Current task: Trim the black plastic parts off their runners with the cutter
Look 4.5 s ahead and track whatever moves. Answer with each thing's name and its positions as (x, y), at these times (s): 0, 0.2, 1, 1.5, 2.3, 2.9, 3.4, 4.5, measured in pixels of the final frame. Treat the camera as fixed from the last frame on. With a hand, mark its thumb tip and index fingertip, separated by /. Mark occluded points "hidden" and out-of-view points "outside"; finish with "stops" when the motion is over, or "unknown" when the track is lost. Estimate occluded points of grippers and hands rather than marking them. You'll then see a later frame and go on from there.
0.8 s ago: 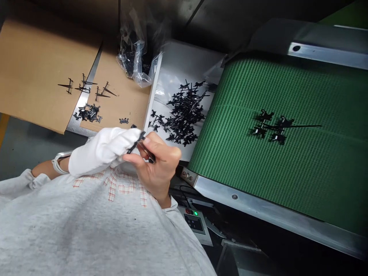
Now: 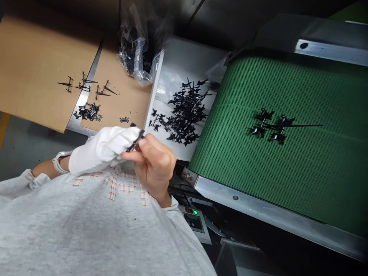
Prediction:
metal utility cutter: (140, 148) (146, 154) (145, 156) (148, 145) (135, 149) (139, 151) (144, 148) (147, 148)
small black plastic part: (135, 140) (135, 141) (135, 142) (132, 139) (92, 113) hidden hidden hidden
small black plastic part: (122, 120) (122, 120) (122, 120) (122, 120) (122, 120) (125, 118) (132, 115) (140, 142)
left hand: (136, 141)/(117, 146) (137, 141)/(116, 146) (139, 138)/(116, 149) (135, 132)/(113, 150) (94, 116)/(90, 118) (125, 121)/(122, 118) (127, 116)/(124, 118) (156, 131)/(127, 154)
right hand: (125, 145)/(130, 150) (118, 152)/(137, 162) (118, 155)/(132, 154) (136, 147)/(152, 140) (136, 129)/(139, 126) (140, 131)/(139, 131) (153, 128)/(137, 130) (140, 152)/(145, 120)

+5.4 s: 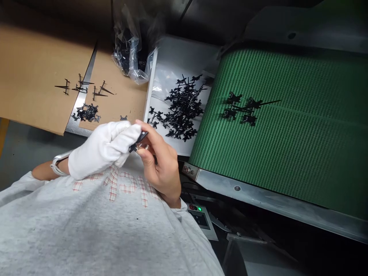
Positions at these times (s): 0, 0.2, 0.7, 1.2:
metal utility cutter: (143, 147) (142, 147) (141, 145) (163, 145)
small black plastic part: (138, 141) (138, 141) (137, 141) (138, 131)
left hand: (147, 124)/(125, 150) (150, 124)/(123, 152) (152, 123)/(124, 149) (148, 134)/(144, 135)
right hand: (138, 151)/(131, 123) (137, 151)/(130, 122) (138, 151)/(129, 122) (144, 136)/(143, 131)

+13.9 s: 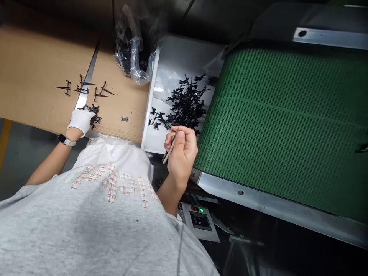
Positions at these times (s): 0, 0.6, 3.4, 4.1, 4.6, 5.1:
metal utility cutter: (170, 149) (162, 150) (151, 155) stops
small black plastic part: (125, 119) (125, 119) hidden hidden hidden (146, 148)
left hand: (93, 115)/(92, 117) (127, 124)/(124, 121) unknown
right hand: (180, 130)/(171, 131) (169, 131)/(159, 130) (147, 162)/(143, 129) (144, 160)/(143, 129) (142, 164)/(149, 130) (142, 163)/(147, 129)

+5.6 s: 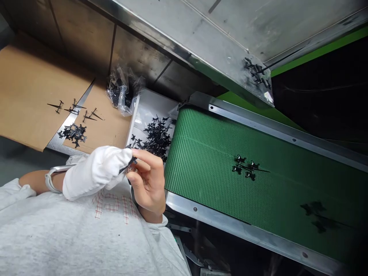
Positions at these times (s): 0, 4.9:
metal utility cutter: (132, 169) (138, 163)
right hand: (126, 177)/(135, 151) (117, 176)/(134, 160)

